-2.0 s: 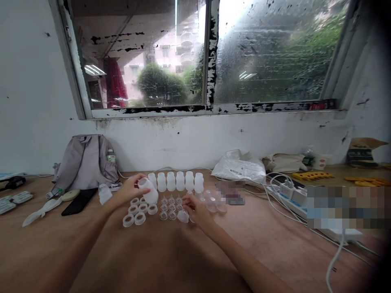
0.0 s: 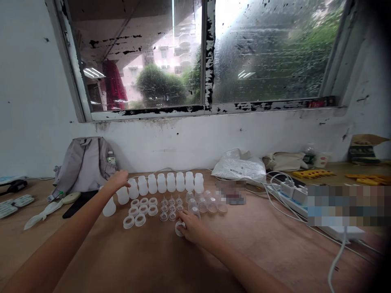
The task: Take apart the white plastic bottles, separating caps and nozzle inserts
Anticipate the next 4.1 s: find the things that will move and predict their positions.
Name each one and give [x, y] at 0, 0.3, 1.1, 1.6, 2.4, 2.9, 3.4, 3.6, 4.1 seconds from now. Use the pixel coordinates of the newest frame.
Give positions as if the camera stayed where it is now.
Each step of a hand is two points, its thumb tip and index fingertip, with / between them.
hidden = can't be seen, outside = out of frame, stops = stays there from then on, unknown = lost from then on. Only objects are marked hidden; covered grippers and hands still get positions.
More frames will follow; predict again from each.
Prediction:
white screw ring: [180, 229] [179, 227] [174, 229] [173, 230] [168, 231] [157, 223] [152, 221] stops
clear nozzle insert: [181, 225] [180, 223] [176, 227] [175, 228] [174, 230] [181, 220] [180, 219] stops
left hand: [130, 186]/[129, 176] [162, 212]/[161, 202] [180, 236]/[177, 228] [178, 238]/[175, 231] [174, 240]/[173, 231] [159, 231]/[158, 220] [154, 226]/[152, 217] [155, 226]/[154, 215] [152, 223]/[156, 212]
right hand: [181, 227]/[176, 221] [183, 226]/[176, 222] [183, 229]/[176, 227] [182, 231]/[175, 229] [180, 234]/[172, 229] [183, 222]/[178, 217] [184, 220]/[178, 215] [186, 218]/[179, 218] [186, 218]/[180, 220]

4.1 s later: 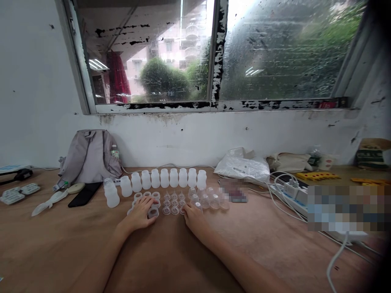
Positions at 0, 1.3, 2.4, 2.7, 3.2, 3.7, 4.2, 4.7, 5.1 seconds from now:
white plastic bottle: [112, 195] hidden [182, 234] [177, 235] [173, 223] [179, 217] [169, 221] [177, 227] [122, 192]
white screw ring: [109, 186] hidden [194, 215] [189, 218] [180, 206] [184, 207] [176, 199] [190, 199] [187, 200]
clear nozzle insert: hidden hidden [197, 210] [193, 213] [182, 199] [179, 195] [177, 192] [194, 194] [191, 197]
clear dome cap: [108, 182] hidden [198, 207] [210, 191] [210, 204] [207, 210] stops
right hand: [188, 212]/[182, 215] [184, 209]/[177, 207] [196, 198]/[204, 208] [213, 183]/[214, 193] [209, 210]/[210, 203] [182, 202]/[190, 210] [189, 196]/[189, 192] [196, 189]/[195, 193] [192, 192]/[190, 194]

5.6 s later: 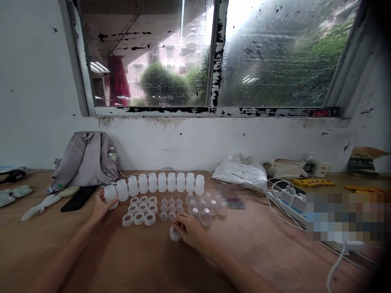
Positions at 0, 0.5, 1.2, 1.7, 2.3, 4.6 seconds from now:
white screw ring: [175, 234] [171, 222] [171, 225] [168, 223] [160, 211] [123, 209]
clear nozzle insert: [177, 228] [175, 221] [174, 224] [175, 224] [177, 216] [178, 194]
left hand: [117, 196]/[104, 189] [169, 229]/[173, 214] [173, 232]/[175, 217] [171, 230]/[174, 216] [163, 216]/[163, 210] [130, 207]/[133, 204]
right hand: [176, 226]/[174, 228] [176, 223]/[175, 220] [178, 226]/[175, 224] [180, 232]/[174, 225] [179, 221]/[173, 215] [176, 186]/[179, 185]

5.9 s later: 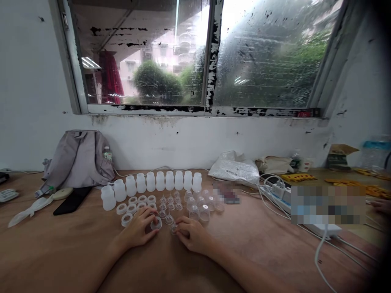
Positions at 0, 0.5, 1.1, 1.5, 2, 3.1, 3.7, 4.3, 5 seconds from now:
white screw ring: [156, 223] [156, 223] [158, 219] [170, 219] [173, 227] [180, 222] [182, 222] [181, 219] [174, 215]
clear nozzle insert: [175, 230] [172, 220] [173, 221] [174, 230] [174, 228] [180, 222] [181, 221] [181, 218] [169, 215]
left hand: [156, 229]/[156, 226] [157, 229]/[156, 226] [156, 226]/[157, 224] [173, 227]/[172, 216] [179, 236]/[177, 222] [174, 217]/[178, 218] [173, 232]/[181, 219] [177, 219]/[178, 215] [171, 210]/[172, 213]
right hand: [181, 233]/[174, 234] [178, 226]/[170, 222] [178, 225]/[170, 222] [184, 220]/[177, 220] [186, 218]/[179, 217] [183, 220]/[182, 217] [187, 223]/[184, 218] [187, 221]/[180, 213] [201, 182]/[200, 180]

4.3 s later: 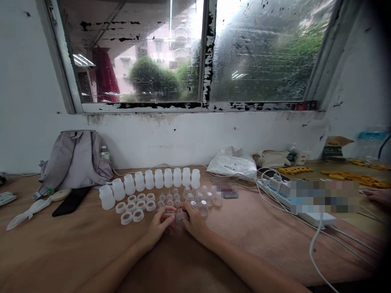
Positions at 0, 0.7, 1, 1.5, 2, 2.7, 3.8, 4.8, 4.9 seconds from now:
white plastic bottle: [195, 178] [195, 178] [195, 177] [188, 188] [179, 212] [179, 213] [181, 223] [166, 221] [167, 221]
white screw ring: [180, 216] [172, 213] [171, 209] [166, 205] [166, 209] [167, 207] [168, 212] [175, 206] [176, 207]
clear nozzle insert: [179, 215] [168, 212] [166, 209] [162, 204] [162, 209] [162, 206] [164, 208] [178, 201] [180, 203]
clear dome cap: [192, 205] [192, 205] [192, 205] [192, 205] [192, 205] [192, 205] [192, 205] [188, 197] [189, 196]
left hand: [175, 216]/[176, 212] [169, 208]/[170, 210] [168, 207]/[168, 206] [161, 203]/[165, 207] [163, 205]/[163, 209] [163, 206]/[162, 196] [167, 211]/[169, 204] [169, 210]/[174, 208] [169, 211]/[172, 206]
right hand: [186, 217]/[178, 210] [198, 179]/[198, 177] [193, 182]/[200, 177] [186, 194]/[189, 182] [181, 219]/[177, 203] [179, 220]/[179, 205] [177, 221]/[176, 218] [194, 195]/[194, 194] [197, 191]/[197, 191]

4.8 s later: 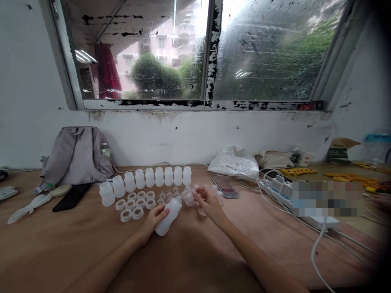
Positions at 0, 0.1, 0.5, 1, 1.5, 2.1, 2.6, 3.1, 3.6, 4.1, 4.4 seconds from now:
white plastic bottle: [166, 220] [166, 219] [167, 218] [168, 218] [169, 220] [168, 213] [194, 171] [200, 178] stops
white screw ring: [175, 204] [176, 206] [177, 207] [179, 207] [178, 209] [174, 200] [203, 163] [202, 169] stops
clear nozzle insert: [178, 199] [181, 202] [181, 204] [184, 204] [183, 205] [176, 195] [207, 161] [202, 165] stops
clear dome cap: [188, 196] [189, 195] [188, 197] [185, 203] [182, 206] [177, 194] [207, 161] [202, 165] stops
left hand: [169, 209]/[174, 206] [169, 209]/[172, 205] [170, 211]/[171, 206] [170, 212]/[171, 206] [173, 215]/[172, 211] [169, 211]/[168, 201] [162, 205]/[160, 193] [155, 203]/[158, 198] [152, 203]/[150, 203] [155, 203]/[155, 202] [164, 213]/[166, 212]
right hand: [194, 194]/[195, 193] [198, 190]/[198, 190] [196, 193]/[196, 194] [189, 200]/[191, 202] [187, 202]/[190, 207] [180, 207]/[181, 190] [197, 170]/[199, 167] [200, 175]/[202, 175] [195, 176]/[194, 173] [170, 212]/[171, 207] [175, 226]/[173, 218]

